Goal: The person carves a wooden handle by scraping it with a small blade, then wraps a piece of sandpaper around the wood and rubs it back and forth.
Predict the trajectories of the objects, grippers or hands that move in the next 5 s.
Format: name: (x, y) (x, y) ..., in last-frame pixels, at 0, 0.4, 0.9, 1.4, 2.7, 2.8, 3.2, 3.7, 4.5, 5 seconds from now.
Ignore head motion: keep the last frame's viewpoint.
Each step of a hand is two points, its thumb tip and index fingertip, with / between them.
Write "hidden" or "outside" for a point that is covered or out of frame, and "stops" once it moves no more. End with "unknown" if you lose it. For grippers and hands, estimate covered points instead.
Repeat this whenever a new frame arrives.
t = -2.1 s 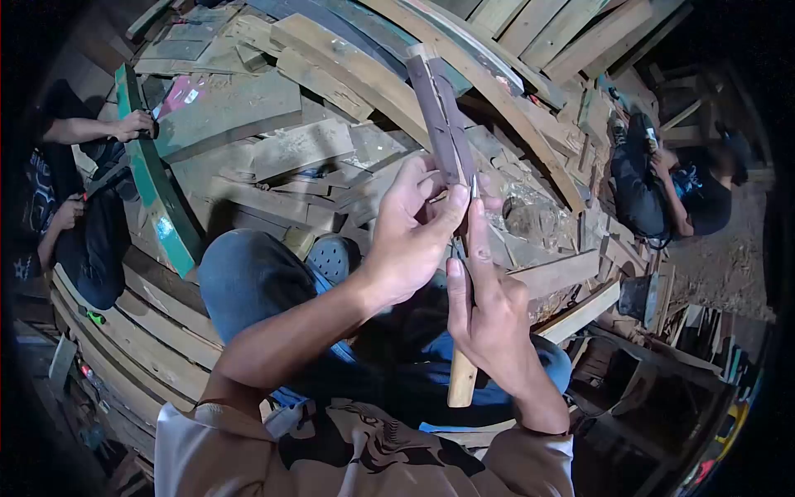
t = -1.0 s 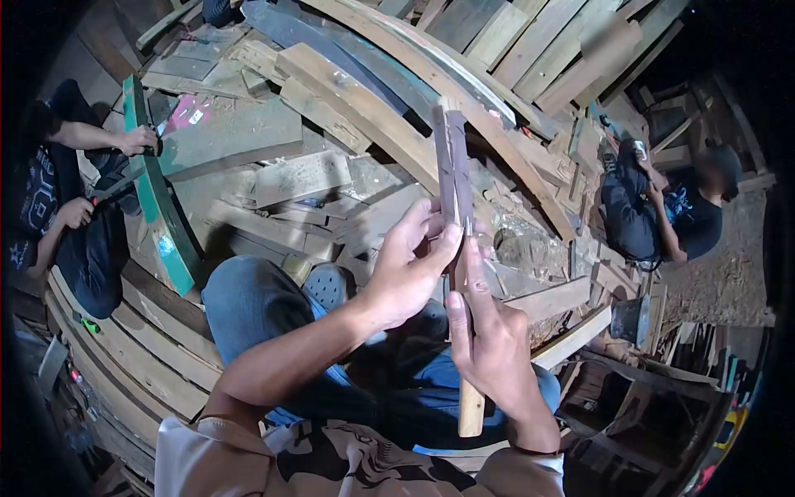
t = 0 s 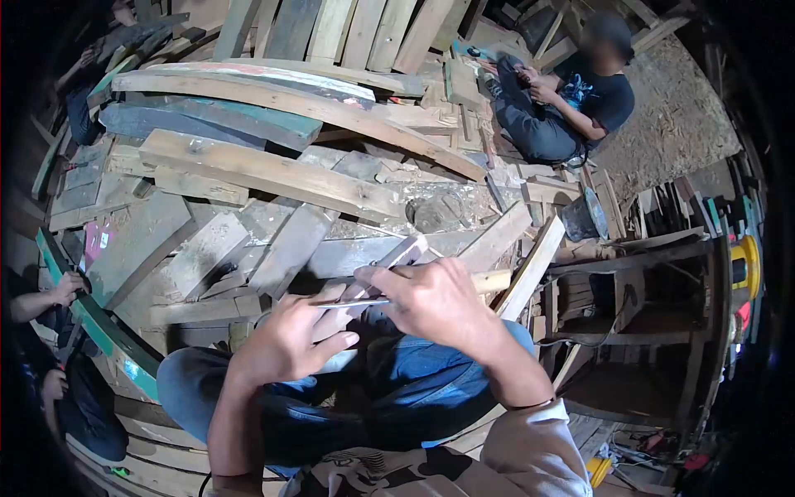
wooden stick wrapped in sandpaper: (363, 292) (314, 250) (287, 264) (252, 311) (214, 305) (199, 310) (195, 305) (206, 301) (215, 300) (234, 305)
wooden-handled carving blade: (420, 293) (418, 297) (387, 318) (366, 332) (364, 324) (363, 328) (344, 323) (339, 325) (339, 326) (379, 297)
left hand: (356, 335)/(357, 298) (260, 251)/(258, 239) (283, 258)/(287, 255) (174, 237)/(195, 284) (152, 257)/(183, 311) (146, 258)/(182, 316) (153, 254)/(183, 312) (164, 249)/(187, 304) (173, 248)/(194, 304) (179, 259)/(212, 302)
right hand: (389, 301)/(363, 267) (362, 282)/(376, 258) (328, 321)/(338, 288) (312, 351)/(323, 294) (317, 309)/(327, 291) (321, 307)/(329, 291) (314, 313)/(324, 308) (305, 318)/(321, 316) (308, 317)/(323, 319) (339, 297)/(341, 258)

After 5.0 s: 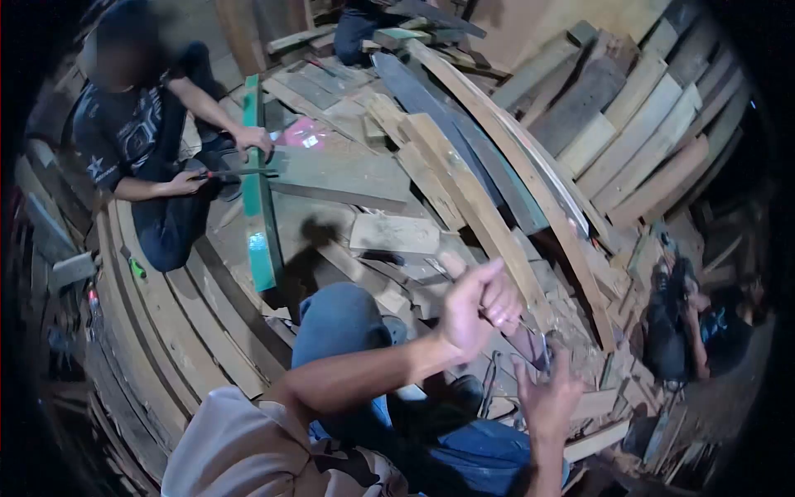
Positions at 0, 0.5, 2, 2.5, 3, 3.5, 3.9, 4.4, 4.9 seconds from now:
wooden stick wrapped in sandpaper: (499, 316) (510, 372) (531, 324) (519, 325) (505, 335) (490, 320) (482, 318) (489, 327) (488, 293)
wooden-handled carving blade: (547, 379) (615, 409) (538, 360) (537, 353) (536, 366) (529, 347) (518, 350) (527, 358) (543, 356)
left hand: (488, 256)/(480, 300) (533, 399)/(527, 368) (527, 322)/(517, 338) (515, 317)/(504, 342) (506, 332)/(502, 343) (487, 316)/(480, 336) (481, 312)/(472, 330) (492, 324)/(480, 339) (488, 284)/(483, 312)
right hand: (520, 360)/(548, 339) (601, 385)/(622, 366) (537, 343)/(532, 352) (527, 338)/(528, 347) (526, 345)/(529, 352) (516, 328)/(518, 336) (505, 327)/(510, 333) (516, 340)/(519, 348) (538, 335)/(537, 347)

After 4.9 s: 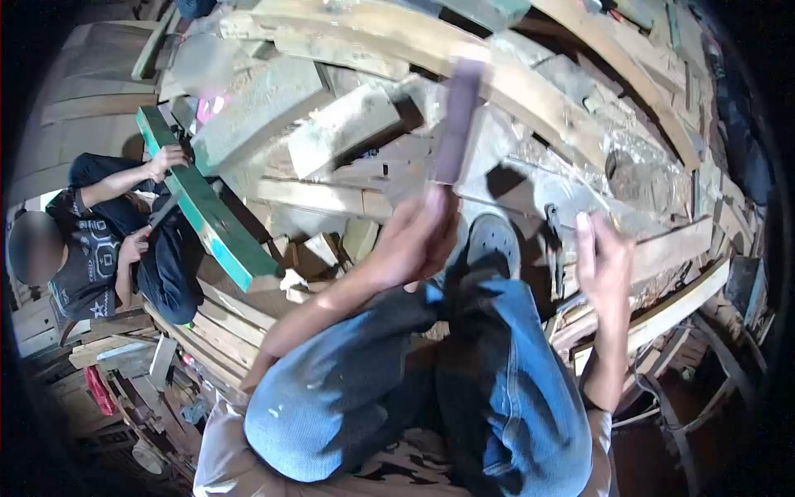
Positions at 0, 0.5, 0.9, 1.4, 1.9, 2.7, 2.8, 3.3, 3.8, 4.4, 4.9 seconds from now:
wooden stick wrapped in sandpaper: (442, 184) (184, 236) (243, 190) (301, 171) (312, 163) (325, 159) (329, 159) (368, 139) (435, 163) (448, 179) (446, 179)
wooden-handled carving blade: (601, 252) (567, 256) (561, 265) (547, 243) (532, 232) (536, 211) (533, 213) (549, 221) (540, 210) (549, 200) (548, 194)
left hand: (425, 174)/(454, 216) (179, 250)/(206, 194) (231, 220)/(282, 185) (270, 188)/(340, 184) (282, 176)/(348, 183) (298, 168)/(359, 181) (303, 165)/(361, 179) (352, 143)/(392, 152) (426, 147)/(450, 191) (421, 159)/(453, 213) (448, 180)/(463, 187)
right hand: (582, 213)/(587, 233) (551, 231)/(554, 244) (538, 238)/(537, 243) (524, 216)/(519, 214) (513, 206)/(507, 206) (515, 196)/(521, 187) (513, 200)/(520, 189) (534, 194)/(541, 182) (526, 222)/(551, 205) (539, 202)/(568, 194) (537, 211)/(564, 183)

